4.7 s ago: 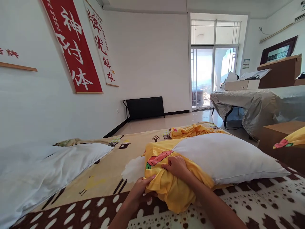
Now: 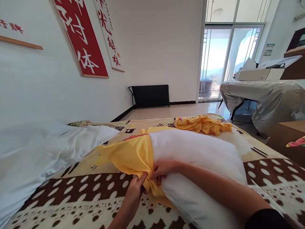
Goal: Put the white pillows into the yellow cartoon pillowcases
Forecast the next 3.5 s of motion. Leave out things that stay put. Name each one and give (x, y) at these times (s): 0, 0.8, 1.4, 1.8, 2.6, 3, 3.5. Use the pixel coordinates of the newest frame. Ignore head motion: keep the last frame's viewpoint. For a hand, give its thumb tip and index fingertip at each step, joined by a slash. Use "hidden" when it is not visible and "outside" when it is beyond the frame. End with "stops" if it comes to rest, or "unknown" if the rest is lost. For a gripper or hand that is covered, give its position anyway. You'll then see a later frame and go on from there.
white pillow: (198, 162) (213, 167) (220, 173) (214, 172) (232, 129) (215, 147) (220, 157)
yellow cartoon pillowcase: (133, 156) (156, 146) (166, 149) (155, 153) (143, 124) (156, 152) (150, 149)
right hand: (152, 176)/(157, 177) (179, 137)/(175, 136) (187, 133)/(188, 135) (181, 140)/(179, 141) (179, 157)/(179, 159) (193, 161)/(194, 165) (195, 195)/(191, 199)

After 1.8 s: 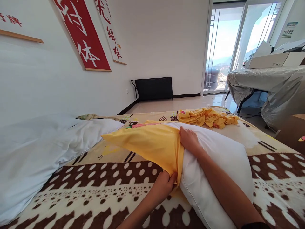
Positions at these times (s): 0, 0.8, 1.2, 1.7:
white pillow: (214, 165) (237, 121) (217, 140) (221, 150)
yellow cartoon pillowcase: (155, 145) (141, 116) (156, 145) (149, 141)
left hand: (177, 172)/(179, 178) (200, 170)/(205, 164) (138, 141)/(138, 143) (124, 127)/(129, 126)
right hand: (181, 133)/(180, 134) (177, 150)/(177, 152) (193, 154)/(194, 158) (194, 186)/(190, 190)

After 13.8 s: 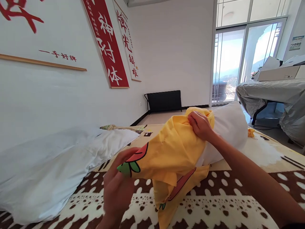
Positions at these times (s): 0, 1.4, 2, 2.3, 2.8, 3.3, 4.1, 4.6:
white pillow: (224, 130) (226, 130) (221, 136) (219, 133) (224, 139) (251, 148) (250, 170) (246, 162)
yellow cartoon pillowcase: (174, 153) (180, 157) (184, 153) (182, 155) (184, 151) (171, 128) (179, 123) (167, 147)
left hand: (129, 167)/(139, 152) (163, 137)/(163, 143) (176, 134)/(170, 138) (176, 136)/(168, 144) (163, 161)/(158, 167) (118, 122)/(111, 126) (132, 93)/(122, 97) (141, 122)/(136, 121)
right hand: (189, 117)/(190, 123) (175, 137)/(174, 135) (189, 122)/(191, 123) (187, 126)/(188, 129) (192, 112)/(184, 103) (214, 88)/(227, 97) (249, 145)/(244, 132) (237, 119)/(227, 108)

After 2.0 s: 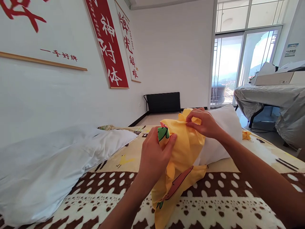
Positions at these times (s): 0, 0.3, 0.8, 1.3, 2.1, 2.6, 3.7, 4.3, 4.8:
white pillow: (217, 137) (215, 134) (219, 140) (243, 148) (242, 170) (240, 163) (225, 154) (226, 157) (240, 158)
yellow cartoon pillowcase: (181, 153) (179, 155) (180, 151) (169, 129) (177, 124) (165, 147) (152, 154) (159, 149) (165, 145)
left hand: (174, 134)/(168, 138) (174, 137)/(166, 144) (161, 161)/(155, 166) (118, 122)/(111, 125) (132, 94)/(122, 98) (140, 122)/(135, 121) (118, 147)/(114, 147) (134, 142)/(125, 134) (210, 152)/(200, 137)
right hand: (187, 123)/(189, 124) (185, 127)/(186, 130) (190, 114)/(182, 105) (211, 91)/(223, 100) (243, 147)/(238, 134) (232, 122)/(223, 111) (214, 117)/(210, 114) (221, 126)/(216, 125) (216, 130)/(217, 138)

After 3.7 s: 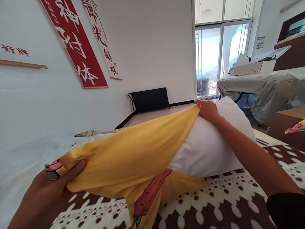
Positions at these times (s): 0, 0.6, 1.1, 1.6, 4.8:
white pillow: (210, 143) (211, 145) (223, 144) (216, 144) (183, 171)
yellow cartoon pillowcase: (138, 156) (147, 149) (152, 144) (154, 147) (173, 136)
left hand: (92, 157)/(89, 156) (116, 147)/(101, 140) (197, 143)/(187, 130) (196, 172)/(196, 162) (156, 152)/(158, 155)
right hand: (199, 109)/(195, 106) (205, 117)/(201, 117) (200, 122)/(202, 129) (190, 136)/(191, 131) (196, 140)/(197, 141)

